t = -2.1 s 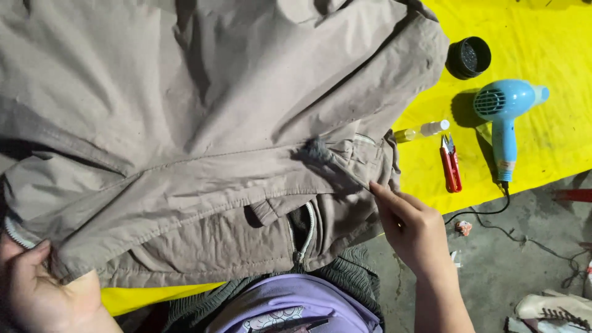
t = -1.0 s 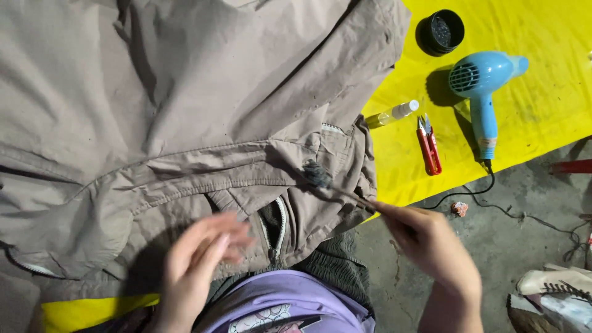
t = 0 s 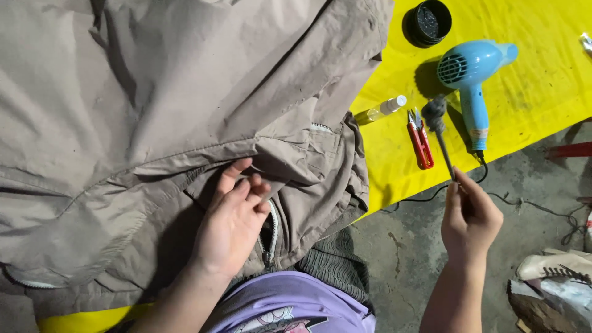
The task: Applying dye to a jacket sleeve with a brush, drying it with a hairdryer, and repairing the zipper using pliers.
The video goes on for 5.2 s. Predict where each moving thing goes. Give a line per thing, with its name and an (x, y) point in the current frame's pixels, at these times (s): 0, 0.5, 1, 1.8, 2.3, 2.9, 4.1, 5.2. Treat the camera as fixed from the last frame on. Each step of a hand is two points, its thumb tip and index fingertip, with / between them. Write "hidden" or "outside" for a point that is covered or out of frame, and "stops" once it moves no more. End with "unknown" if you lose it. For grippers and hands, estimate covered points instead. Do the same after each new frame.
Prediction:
gray-beige jacket: (176, 139) (182, 138) (183, 130) (166, 135) (156, 132) (167, 134) (141, 132) (141, 144)
dye brush with wooden stick: (441, 141) (433, 58) (426, 49) (415, 58) stops
red thread snips: (419, 140) (419, 140) (419, 140) (419, 140) (419, 140) (419, 140) (391, 173) (306, 199)
left hand: (247, 189)/(247, 167) (308, 175)/(288, 197) (272, 161)/(274, 176) (257, 173)/(240, 137) (226, 167)/(219, 131) (255, 190)/(231, 135) (232, 179)/(233, 139) (230, 179)/(233, 142)
right hand: (453, 186)/(457, 171) (438, 116)/(448, 89) (424, 96)/(447, 70) (291, 177)/(288, 175) (297, 204)/(297, 201) (340, 179)/(337, 178) (394, 190)/(400, 170) (313, 216)/(320, 180)

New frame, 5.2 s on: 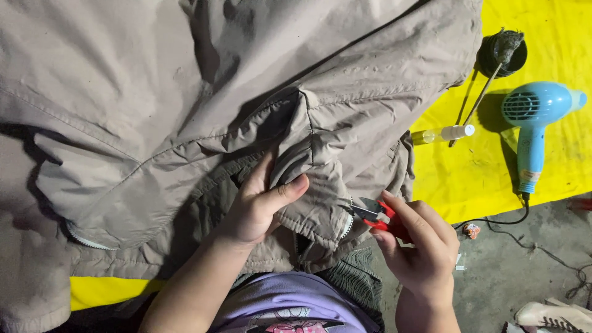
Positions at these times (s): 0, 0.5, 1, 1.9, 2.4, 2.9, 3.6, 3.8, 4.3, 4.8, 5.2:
red thread snips: (375, 214) (365, 221) (369, 216) (370, 216) (373, 219) (365, 216) (370, 219) (369, 220) (365, 217) (374, 223) (372, 240)
right hand: (377, 232)/(388, 196) (367, 235)/(376, 201) (370, 236)/(378, 198) (370, 233)/(379, 201) (372, 238)/(383, 201) (368, 235)/(375, 201) (372, 237)/(379, 204) (371, 240)/(379, 203) (369, 238)/(377, 202) (373, 242)/(386, 205) (378, 262)/(383, 219)

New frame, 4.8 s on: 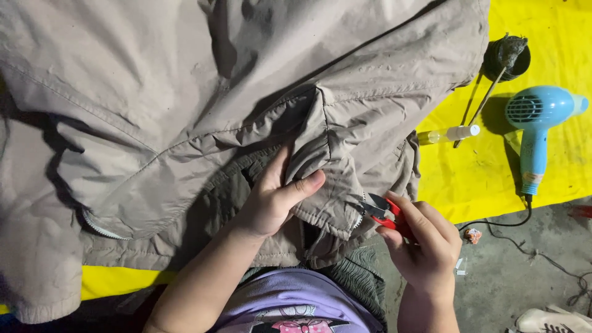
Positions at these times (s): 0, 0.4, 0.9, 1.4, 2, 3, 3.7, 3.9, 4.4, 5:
gray-beige jacket: (229, 120) (229, 121) (230, 122) (230, 123) (229, 125) (232, 122) (233, 122) (232, 121) (232, 124) (224, 131)
red thread snips: (384, 212) (381, 229) (379, 219) (381, 216) (381, 217) (377, 215) (387, 192) (404, 191) (454, 178) (478, 169)
left hand: (320, 173)/(322, 136) (317, 174)/(321, 139) (320, 178)/(324, 140) (321, 181)/(324, 141) (322, 181)/(325, 142) (322, 181)/(326, 142) (323, 178)/(322, 135) (323, 179)/(316, 128) (325, 185)/(330, 140) (326, 197)/(324, 190)
right hand: (382, 232)/(394, 197) (387, 250)/(391, 210) (384, 240)/(388, 205) (386, 234)/(389, 206) (385, 239)/(389, 207) (378, 231)/(388, 199) (383, 212)/(399, 188) (393, 202)/(410, 185) (447, 188)/(451, 182) (476, 164)/(489, 166)

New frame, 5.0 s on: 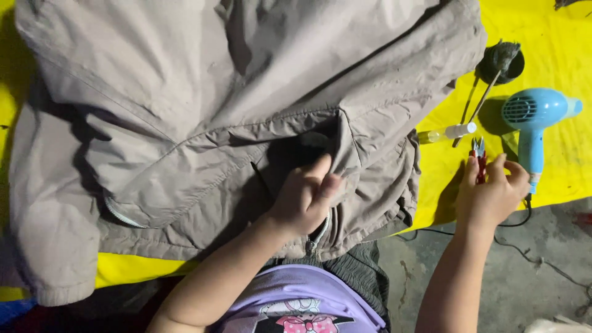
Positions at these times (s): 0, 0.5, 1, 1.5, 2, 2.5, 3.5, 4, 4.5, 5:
gray-beige jacket: (240, 118) (244, 120) (241, 119) (248, 108) (250, 110) (244, 115) (230, 131) (226, 132) (229, 130) (231, 118)
small clear spray bottle: (447, 133) (447, 133) (447, 133) (447, 133) (447, 133) (440, 166) (339, 188) (324, 170) (333, 151) (361, 132)
left hand: (334, 178)/(332, 177) (274, 184)/(303, 178) (269, 132)/(288, 152) (310, 198)/(318, 161) (326, 168)/(305, 197) (304, 175)/(327, 163) (317, 210)/(331, 189) (233, 183)/(243, 167) (122, 151)/(97, 154) (110, 167)/(109, 175)
right hand: (476, 158)/(489, 160) (353, 189)/(356, 178) (392, 199)/(386, 188) (361, 190)/(356, 174) (467, 132)/(494, 123) (439, 169)/(419, 166) (318, 189)/(339, 170) (310, 175)/(300, 148) (314, 164)/(308, 127) (341, 162)/(333, 99)

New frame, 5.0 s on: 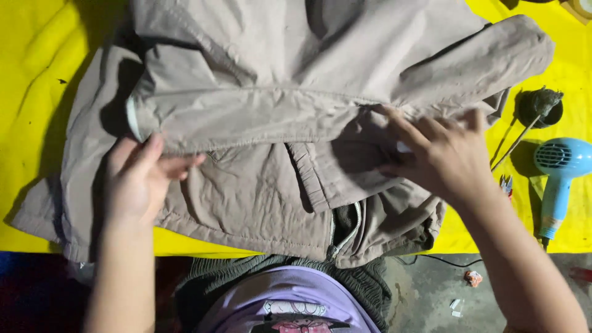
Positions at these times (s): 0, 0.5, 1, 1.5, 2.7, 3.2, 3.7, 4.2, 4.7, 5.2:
gray-beige jacket: (287, 111) (291, 112) (285, 112) (293, 113) (293, 113) (261, 113) (250, 114) (252, 113) (256, 117) (258, 118)
small clear spray bottle: (404, 147) (429, 170) (466, 185) (496, 184) (259, 161) hidden hidden hidden hidden hidden
left hand: (166, 137)/(162, 144) (129, 140)/(133, 148) (136, 141)/(135, 150) (133, 132)/(121, 114) (145, 88)/(126, 114) (132, 97)/(122, 63) (130, 115)/(99, 48) (127, 112)/(107, 52) (130, 113)/(102, 53) (133, 113)/(110, 53)
right hand: (380, 173)/(387, 110) (412, 165)/(422, 157) (472, 158)/(469, 176) (447, 191)/(457, 151) (217, 154)/(256, 153) (136, 147)/(142, 121) (128, 156)/(150, 139) (160, 149)/(175, 127) (182, 113)/(207, 104) (223, 157)/(237, 150)

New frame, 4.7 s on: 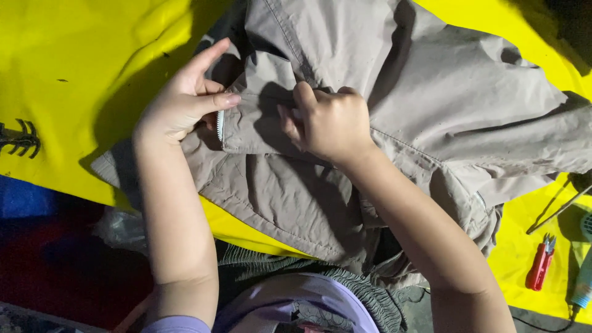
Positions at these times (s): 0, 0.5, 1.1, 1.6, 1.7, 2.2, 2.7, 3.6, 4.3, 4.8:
gray-beige jacket: (361, 130) (360, 131) (365, 133) (365, 134) (367, 133) (369, 129) (372, 131) (374, 132) (371, 131) (379, 132)
right hand: (283, 111)/(304, 107) (304, 158)/(317, 154) (322, 136)/(338, 140) (342, 161)/(354, 160) (347, 149)/(361, 145) (369, 159)/(390, 158) (374, 163)/(387, 167) (400, 173)/(416, 177) (453, 182)/(462, 191) (471, 209)/(485, 221)

